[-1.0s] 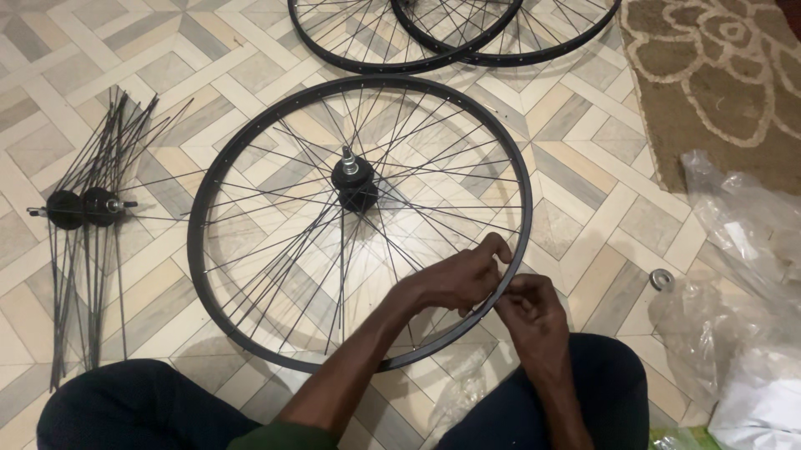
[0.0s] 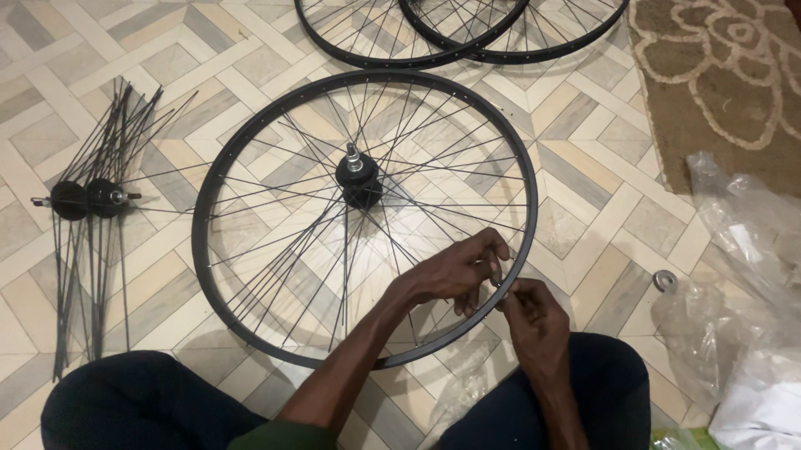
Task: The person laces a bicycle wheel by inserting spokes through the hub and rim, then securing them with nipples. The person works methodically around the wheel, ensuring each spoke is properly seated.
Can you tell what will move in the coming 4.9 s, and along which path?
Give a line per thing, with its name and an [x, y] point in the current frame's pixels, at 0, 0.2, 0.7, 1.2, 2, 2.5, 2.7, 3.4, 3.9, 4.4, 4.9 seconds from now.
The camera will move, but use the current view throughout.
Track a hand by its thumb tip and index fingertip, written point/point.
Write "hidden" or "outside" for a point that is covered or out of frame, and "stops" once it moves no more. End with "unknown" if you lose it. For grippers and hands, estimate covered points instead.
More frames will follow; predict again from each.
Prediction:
partly laced black bicycle wheel: [364, 217] [364, 218] [368, 219] [372, 220] [377, 217] [388, 225] [386, 224] [384, 222] [386, 222] [388, 222] [379, 222]
left hand: [491, 270]/[499, 256] [481, 278]/[502, 257] [508, 279]/[506, 261] [358, 224]/[356, 198] [366, 192]/[348, 166] [327, 221]/[348, 184] [326, 219]/[355, 191] [357, 221]/[344, 218] [348, 209]/[350, 191] [354, 206]/[353, 206] [405, 231]/[401, 219]
right hand: [507, 296]/[508, 288] [506, 295]/[507, 288] [510, 296]/[510, 290] [509, 294]/[510, 285] [494, 290]/[512, 274] [541, 268]/[544, 258] [546, 256]/[543, 249] [540, 249]/[539, 243] [541, 250]/[542, 242] [537, 253]/[540, 242] [534, 256]/[537, 245]

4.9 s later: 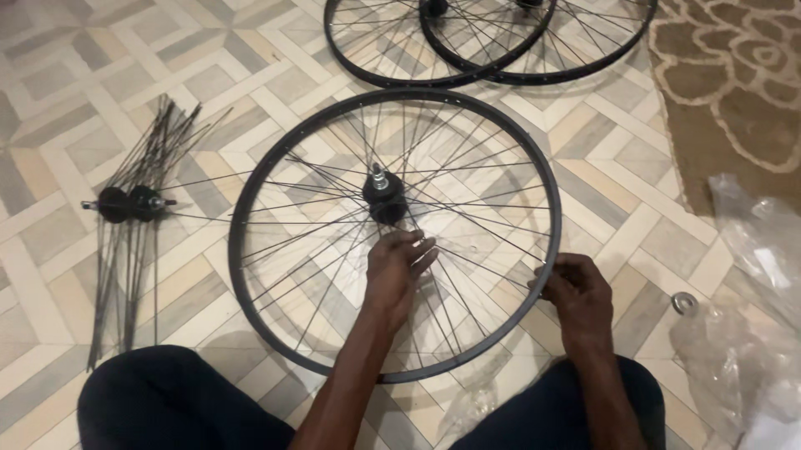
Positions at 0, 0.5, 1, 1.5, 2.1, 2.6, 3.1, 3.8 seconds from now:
partly laced black bicycle wheel: [394, 234] [390, 232] [372, 232] [391, 230] [396, 236] [378, 242] stops
left hand: [419, 243]/[415, 232] [461, 248]/[428, 237] [517, 299]/[501, 314] [511, 307]/[502, 316] [521, 310]/[512, 316] [522, 306]/[526, 297] [524, 303]/[532, 293] [526, 299]/[532, 292]
right hand: [547, 272]/[551, 262] [546, 274]/[548, 263] [553, 276]/[556, 261] outside outside outside outside [743, 411]/[747, 403]

